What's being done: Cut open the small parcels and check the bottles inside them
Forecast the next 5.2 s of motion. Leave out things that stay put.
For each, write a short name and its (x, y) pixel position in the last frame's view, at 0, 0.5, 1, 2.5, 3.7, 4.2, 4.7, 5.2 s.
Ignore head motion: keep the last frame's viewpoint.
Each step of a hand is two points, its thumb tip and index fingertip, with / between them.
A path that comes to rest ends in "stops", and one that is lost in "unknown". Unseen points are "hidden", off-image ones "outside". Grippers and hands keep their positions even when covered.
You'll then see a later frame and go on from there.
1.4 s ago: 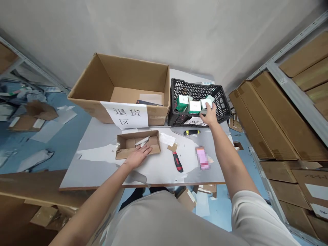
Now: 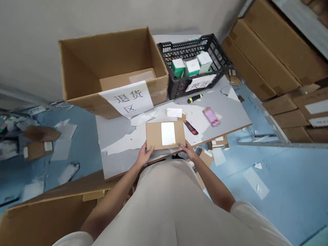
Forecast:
open small cardboard box: (166, 135) (231, 159) (243, 165) (243, 165) (243, 165) (243, 165) hidden hidden
white paper slip with cardboard scrap: (175, 113) (175, 113) (175, 113) (181, 109) (218, 152) (229, 180) hidden hidden
translucent plastic wrapper: (143, 118) (143, 118) (143, 118) (160, 113) (213, 153) (222, 180) hidden hidden
left hand: (153, 146)/(150, 139) (197, 155)/(196, 144) (208, 155)/(208, 147) (163, 117)/(161, 117) (219, 163)/(217, 157) (212, 151)/(208, 148) (156, 147)/(153, 145) (121, 219)/(118, 219)
right hand: (180, 145)/(179, 139) (224, 181)/(222, 175) (230, 172)/(230, 168) (184, 112)/(184, 110) (221, 160)/(216, 160) (228, 180)/(229, 175) (180, 130)/(177, 128) (114, 201)/(111, 203)

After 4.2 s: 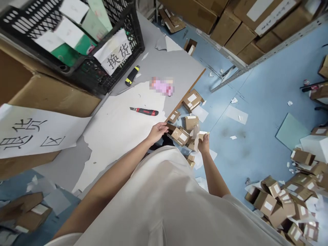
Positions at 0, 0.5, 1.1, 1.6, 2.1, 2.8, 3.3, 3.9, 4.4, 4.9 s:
taped small parcel with white label: hidden (132, 194) (132, 194) (132, 194) (134, 195) (130, 195) (127, 204) outside (29, 228) (44, 216)
left hand: (169, 127)/(167, 125) (106, 165)/(107, 161) (133, 222)/(133, 222) unknown
right hand: (200, 138)/(201, 132) (126, 127)/(122, 126) (107, 227)/(108, 228) (129, 195)/(126, 196) (129, 193)/(125, 195) (123, 191)/(123, 184) (123, 198)/(123, 190) outside (27, 200)/(29, 189) (38, 194)/(35, 181)

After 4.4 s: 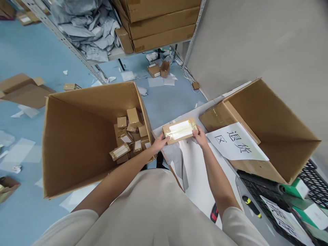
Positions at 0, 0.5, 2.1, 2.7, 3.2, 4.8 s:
taped small parcel with white label: (180, 130) (180, 132) hidden hidden (150, 130) (177, 131)
taped plain brown small parcel: (133, 117) (133, 117) (134, 120) (136, 132) (103, 135) (184, 148)
left hand: (171, 138)/(167, 132) (171, 141)/(165, 135) (133, 126)/(132, 127) (129, 134)/(127, 134) (85, 143)/(85, 136) (155, 156)/(154, 148)
right hand: (193, 130)/(194, 125) (192, 131)/(195, 125) (131, 118)/(134, 113) (137, 127)/(144, 126) (113, 133)/(120, 126) (183, 134)/(187, 125)

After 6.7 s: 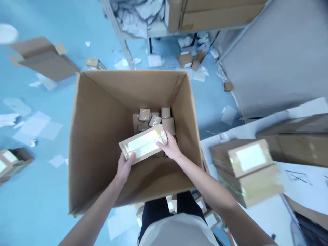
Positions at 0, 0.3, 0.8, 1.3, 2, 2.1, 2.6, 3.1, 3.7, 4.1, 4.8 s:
taped small parcel with several white labels: (144, 144) outside outside outside outside outside outside outside outside outside outside
left hand: (135, 153)/(133, 149) outside/(205, 224) outside (282, 239)/(270, 213) (267, 241)/(267, 206) (263, 240)/(264, 207) (267, 222)/(255, 214) (258, 221)/(249, 206) (264, 232)/(252, 212) (281, 227)/(263, 216) (260, 229)/(250, 215)
right hand: (157, 144)/(164, 130) outside/(318, 220) outside outside outside outside outside outside outside outside outside

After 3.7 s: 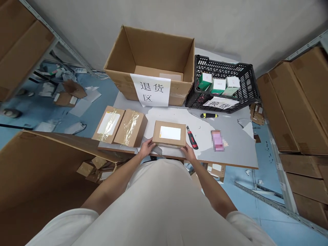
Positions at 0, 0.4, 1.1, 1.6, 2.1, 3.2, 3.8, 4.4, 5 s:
red and black utility knife: (192, 139) (192, 139) (192, 139) (192, 139) (192, 139) (191, 135) (184, 127) (170, 133) (176, 136)
left hand: (157, 144)/(156, 139) (155, 133)/(156, 136) (157, 144)/(157, 141) (154, 135)/(155, 139) (156, 147)/(155, 138) (155, 133)/(155, 132) (165, 146)/(168, 139) (164, 145)/(168, 139) (161, 144)/(167, 140)
right hand: (181, 148)/(181, 141) (186, 138)/(183, 143) (181, 149)/(183, 138) (183, 140)/(182, 145) (182, 151)/(181, 141) (191, 138)/(193, 135) (187, 135)/(184, 125) (175, 135)/(165, 131) (183, 137)/(172, 134)

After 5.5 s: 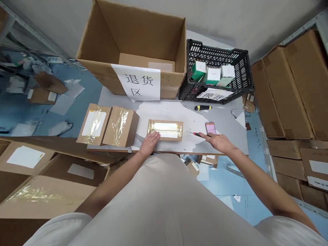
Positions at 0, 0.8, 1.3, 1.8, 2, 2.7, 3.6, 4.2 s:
taped small parcel with several white labels: (165, 131) (168, 131) (168, 130) (170, 124) (170, 127) (167, 128) stops
red and black utility knife: (200, 135) (191, 138) (191, 139) (184, 161) (201, 153) (183, 114) (188, 134) (191, 132)
left hand: (156, 140)/(162, 136) (164, 142)/(163, 121) (163, 141)/(163, 122) (166, 137)/(163, 118) (166, 138)/(164, 119) (159, 139)/(157, 139) (155, 118)/(155, 115) (161, 138)/(158, 120)
right hand: (210, 140)/(199, 133) (192, 144)/(193, 136) (192, 145)/(192, 137) (190, 163)/(187, 153) (201, 157)/(202, 149) (182, 116)/(183, 116) (188, 135)/(187, 135) (190, 137)/(192, 130)

